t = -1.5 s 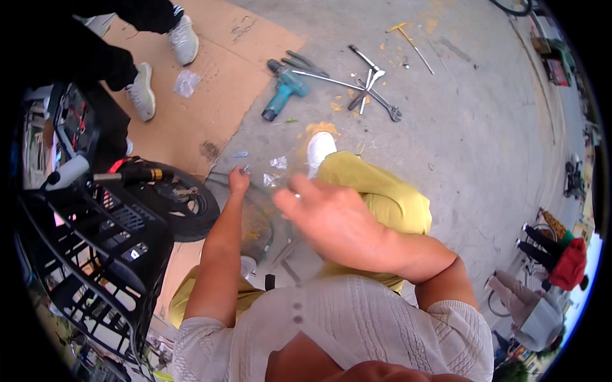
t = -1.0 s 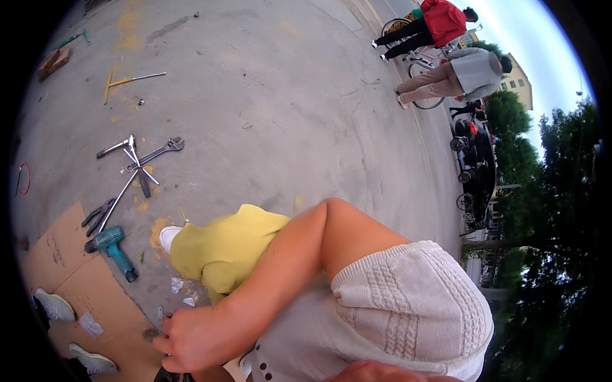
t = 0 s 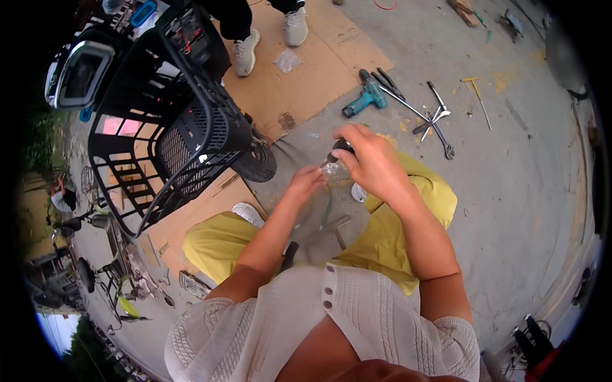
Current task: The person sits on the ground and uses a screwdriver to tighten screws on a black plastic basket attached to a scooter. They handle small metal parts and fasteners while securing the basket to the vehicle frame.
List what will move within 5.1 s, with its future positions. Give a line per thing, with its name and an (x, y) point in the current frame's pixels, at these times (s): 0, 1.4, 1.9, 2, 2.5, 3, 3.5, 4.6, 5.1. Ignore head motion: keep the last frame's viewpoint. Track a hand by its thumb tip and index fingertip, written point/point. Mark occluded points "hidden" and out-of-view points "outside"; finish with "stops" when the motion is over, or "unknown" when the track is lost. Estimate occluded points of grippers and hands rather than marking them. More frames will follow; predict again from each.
black-handled screwdriver: (338, 151) (284, 212) (278, 209) (265, 204) (253, 168) (213, 78) (215, 79) (178, 117) (170, 144)
black plastic basket: (172, 134) (172, 134) (172, 134) (172, 134) (172, 134) (201, 107) (202, 116) (203, 109) (212, 111)
small silver screw: hidden (232, 222) (206, 247) (187, 249) (186, 164) (164, 121) (184, 130) (175, 164) (182, 186)
left hand: (317, 168)/(320, 168) (223, 223)/(229, 219) (196, 248)/(200, 241) (180, 252)/(184, 244) (196, 223)/(208, 213) (222, 163)/(229, 149) (206, 170)/(218, 143) (205, 169)/(207, 155) (212, 164)/(215, 154)
right hand: (341, 155)/(341, 139) (312, 206)/(315, 194) (307, 199)/(303, 196) (299, 198)/(294, 195) (288, 160)/(284, 163) (237, 37)/(240, 44) (217, 32)/(223, 36) (152, 83)/(171, 65) (157, 136)/(158, 119)

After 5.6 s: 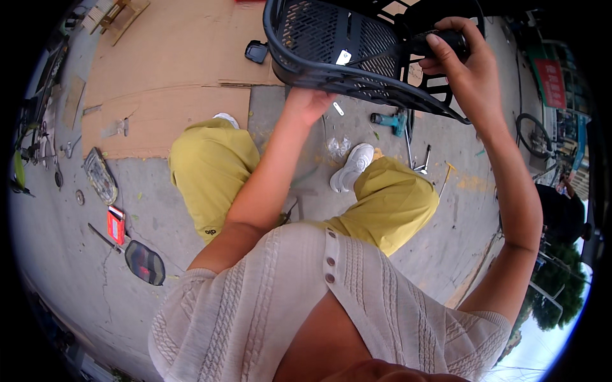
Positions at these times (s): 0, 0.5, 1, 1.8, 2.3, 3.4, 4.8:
black-handled screwdriver: (413, 46) (404, 50) (390, 48) (390, 50) (401, 56) (387, 47) (390, 38)
black plastic basket: (359, 40) (353, 43) (350, 43) (351, 38) (357, 28) hidden (352, 38)
right hand: (431, 38)/(434, 27) (424, 49)/(430, 34) (405, 47)/(409, 24) (409, 45)/(423, 25) (415, 59)/(419, 37) (430, 68)/(426, 42) (403, 39)/(421, 31)

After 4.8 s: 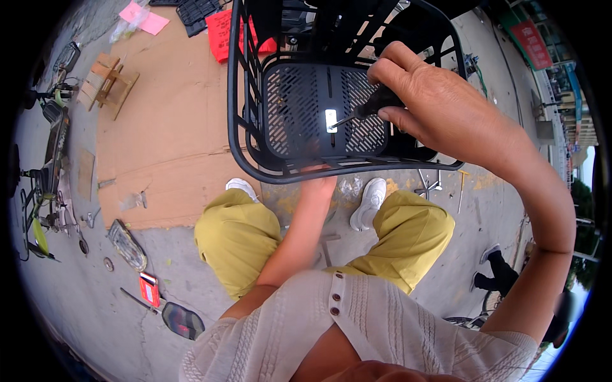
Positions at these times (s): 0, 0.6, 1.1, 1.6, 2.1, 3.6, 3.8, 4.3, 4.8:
black-handled screwdriver: (368, 107) (443, 74) (444, 174) (382, 192) (378, 189) hidden hidden (339, 210) hidden
flat slotted metal plate: (343, 152) (343, 152) (343, 152) (343, 152) (343, 152) (335, 155) (343, 153) (309, 203) (312, 200)
black plastic basket: (337, 94) (336, 84) (335, 69) (335, 69) (337, 74) (315, 83) stops
left hand: (312, 143)/(316, 134) (315, 138)/(313, 128) (267, 155)/(250, 134) (285, 144)/(256, 110) (291, 140)/(258, 109) (328, 200)/(325, 196) (329, 196)/(326, 192) (308, 199)/(309, 195) (310, 195)/(310, 192)
right hand: (380, 105)/(397, 87) (525, 76)/(504, 73) (448, 168)/(444, 165) (383, 152)/(385, 138) (382, 148)/(384, 136) (341, 159)/(339, 158) (346, 160)/(345, 161) (319, 195)/(317, 196) (332, 171)/(333, 171)

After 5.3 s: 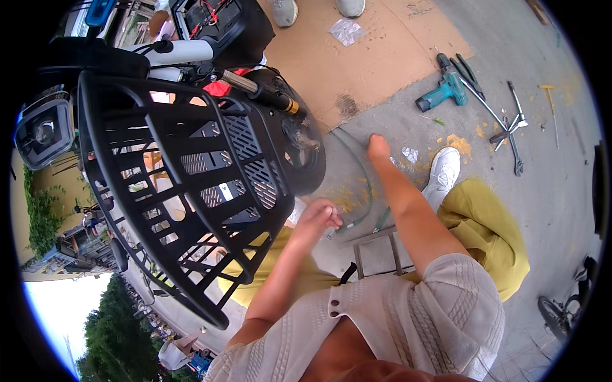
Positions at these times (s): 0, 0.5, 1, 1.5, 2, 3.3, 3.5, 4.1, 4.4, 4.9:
black-handled screwdriver: hidden hidden hidden outside outside (204, 234) (225, 236) (199, 180) (209, 191) (198, 225)
flat slotted metal plate: (329, 198) (318, 184) (323, 209) (277, 222) (291, 212) (175, 230) (197, 222) (176, 166) (182, 177) (179, 195)
left hand: (330, 209)/(336, 207) (316, 195)/(319, 195) (321, 224)/(326, 222) (275, 235)/(279, 236) (288, 223)/(293, 225) (180, 235)/(182, 237) (198, 230)/(200, 232) (177, 170)/(178, 174) (184, 180)/(188, 185) (175, 205)/(179, 207)
right hand: (373, 145)/(372, 143) (355, 160)/(358, 156) (321, 258)/(315, 253) outside outside (360, 267)/(373, 266) (369, 273)/(377, 270) (327, 252)/(334, 251) (321, 258)/(328, 255) (321, 253)/(328, 251)

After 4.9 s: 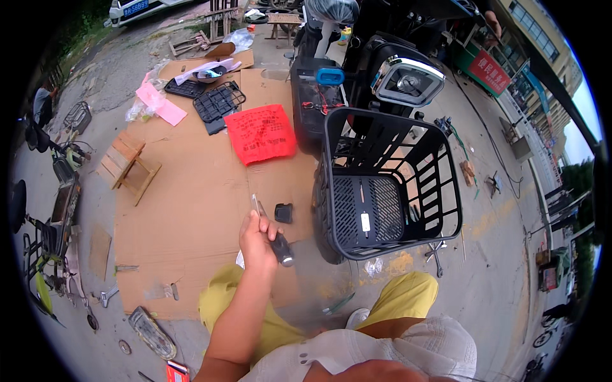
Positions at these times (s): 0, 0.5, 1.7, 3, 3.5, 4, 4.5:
black-handled screwdriver: (277, 244) (270, 171) (276, 206) (331, 304) (364, 298) (366, 305) (359, 321)
flat slotted metal plate: (255, 204) (264, 132) (275, 173) (318, 278) (335, 295) (333, 306) (326, 327)
small silver screw: hidden hidden hidden hidden (342, 294) (342, 301) (340, 327)
small folding stool: hidden (292, 320) (300, 334) (300, 334) hidden hidden hidden
left hand: (252, 211)/(260, 215) (260, 134)/(266, 136) (272, 175)/(274, 180) (317, 286)/(324, 287) (326, 297)/(323, 298) (325, 304)/(337, 306) (319, 315)/(326, 318)
right hand: (304, 326)/(306, 327) (281, 324)/(282, 328) unknown

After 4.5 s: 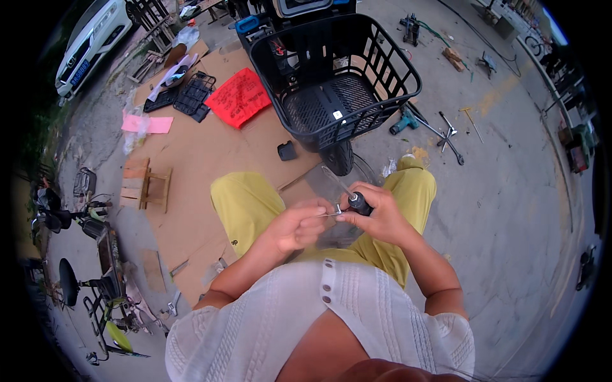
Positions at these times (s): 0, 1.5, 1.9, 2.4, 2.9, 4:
black-handled screwdriver: (354, 199) (342, 171) (335, 200) (337, 202) (341, 201) (364, 84)
flat slotted metal plate: (328, 215) (294, 166) (293, 151) (298, 148) hidden (312, 66)
small silver screw: (338, 209) (289, 149) (290, 134) (298, 135) (306, 129) (316, 56)
left hand: (320, 207)/(327, 208) (288, 152)/(290, 151) (287, 141)/(287, 139) (294, 145)/(294, 140) (298, 139)/(299, 133) (314, 59)/(312, 58)
right hand: (341, 215)/(351, 206) (353, 182)/(346, 179) (340, 214)/(332, 198) (341, 212)/(330, 201) (339, 202)/(335, 170) (336, 65)/(330, 68)

